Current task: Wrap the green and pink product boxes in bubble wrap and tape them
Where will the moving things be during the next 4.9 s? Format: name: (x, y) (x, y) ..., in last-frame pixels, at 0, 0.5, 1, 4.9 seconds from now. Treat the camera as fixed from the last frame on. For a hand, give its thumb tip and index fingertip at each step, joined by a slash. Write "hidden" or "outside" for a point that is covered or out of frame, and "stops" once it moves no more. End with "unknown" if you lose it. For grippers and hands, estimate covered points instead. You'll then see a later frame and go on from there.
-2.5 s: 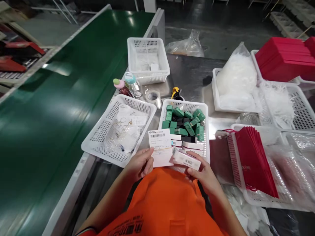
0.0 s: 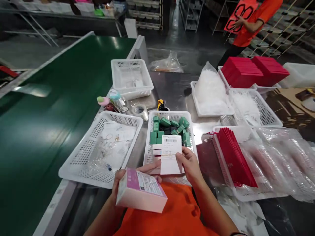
white barcode order slip: (171, 155) (173, 160) (182, 148) (144, 160)
pink and white product box: (142, 191) (140, 184) (143, 165) (139, 173)
left hand: (128, 169)/(157, 166) (124, 163)/(154, 157) (134, 155)/(140, 155) (126, 162)/(145, 157)
right hand: (176, 152)/(175, 149) (177, 157)/(177, 160) (184, 149)/(185, 147) (172, 155)/(172, 148)

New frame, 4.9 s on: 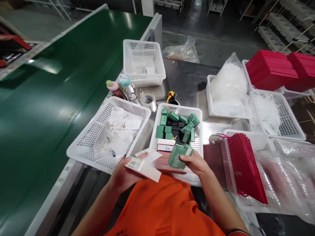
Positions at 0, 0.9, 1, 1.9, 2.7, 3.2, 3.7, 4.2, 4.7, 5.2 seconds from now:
pink and white product box: (143, 169) (144, 177) (144, 178) hidden (147, 178) (147, 179) (147, 178) (149, 179) (150, 180) (150, 170)
pair of green product boxes: (180, 156) (178, 177) (178, 178) (177, 178) (177, 178) (177, 177) (177, 177) (183, 168) (183, 175) (185, 168)
left hand: (131, 157)/(150, 153) (138, 165)/(146, 152) (139, 166)/(147, 153) unknown
right hand: (180, 157)/(180, 148) (179, 182)/(176, 168) (178, 182)/(174, 168) (176, 181)/(174, 168) (176, 181)/(174, 167) (176, 181)/(174, 168) (175, 180)/(173, 166) (176, 178)/(180, 162) (177, 180)/(179, 166) (180, 176)/(184, 161)

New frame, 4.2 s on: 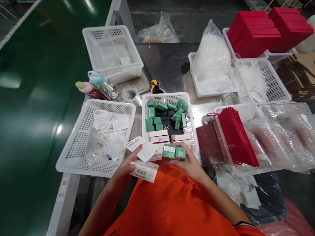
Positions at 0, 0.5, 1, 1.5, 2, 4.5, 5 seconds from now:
white barcode order slip: (142, 148) (143, 148) (138, 146) (134, 138) (151, 152) (160, 150) (154, 148)
pink and white product box: (144, 171) (146, 172) (143, 163) (142, 172) (120, 170) (148, 166) (148, 166)
pair of green product boxes: (174, 153) (174, 160) (176, 152) (180, 150) (178, 159) (178, 158) (178, 166)
left hand: (133, 162)/(142, 146) (135, 163)/(143, 146) (130, 156)/(137, 143) (126, 178)/(136, 136) (139, 157)/(154, 146) (155, 146)/(155, 154) (151, 144)/(155, 146)
right hand: (168, 164)/(171, 148) (169, 166)/(168, 152) (171, 161)/(174, 146) (176, 158)/(179, 144) (175, 165)/(170, 153) (181, 154)/(175, 152) (177, 179)/(170, 154)

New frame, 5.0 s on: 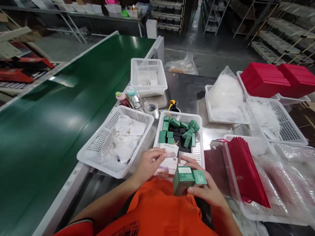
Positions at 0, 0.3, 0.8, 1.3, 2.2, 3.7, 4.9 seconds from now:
white barcode order slip: (168, 158) (167, 158) (167, 164) (165, 161) (165, 158) (160, 163) (160, 161)
pair of green product boxes: (188, 179) (177, 185) (184, 184) (184, 189) (183, 184) (184, 171) (184, 168)
left hand: (166, 153)/(168, 156) (165, 149)/(166, 157) (167, 156)/(164, 156) (163, 146)/(165, 147) (164, 158)/(163, 137) (157, 162)/(162, 152) (153, 169)/(163, 148)
right hand: (187, 190)/(182, 166) (173, 194)/(167, 176) (181, 197)/(176, 173) (179, 204)/(172, 178) (180, 197)/(174, 173) (183, 171)/(178, 161) (182, 169)/(179, 158)

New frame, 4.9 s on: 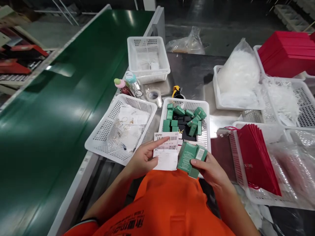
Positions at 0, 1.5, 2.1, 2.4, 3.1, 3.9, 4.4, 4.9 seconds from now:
white barcode order slip: (166, 151) (150, 144) (156, 146) (157, 146) (158, 148) (160, 149) (161, 145) hidden
pair of green product boxes: (191, 159) (196, 158) (195, 157) (194, 157) (194, 158) (198, 160) (199, 157) (204, 139)
left hand: (159, 159)/(168, 138) (145, 153)/(149, 134) (151, 155)/(157, 135) (152, 156)/(158, 135) (156, 159)/(158, 137) (159, 157)/(158, 138) (157, 155)/(158, 134) unknown
right hand: (189, 159)/(185, 148) (194, 156)/(194, 151) (192, 156)/(192, 149) (192, 156)/(193, 150) (192, 158)/(192, 149) (194, 162)/(194, 152) (193, 162)/(196, 148) (198, 142)/(202, 136)

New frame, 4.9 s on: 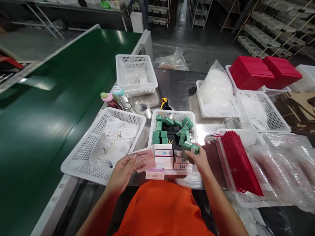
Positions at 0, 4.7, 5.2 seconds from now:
pair of green product boxes: (191, 147) (189, 157) (189, 157)
yellow and black tape dispenser: (165, 104) (142, 115) (137, 113)

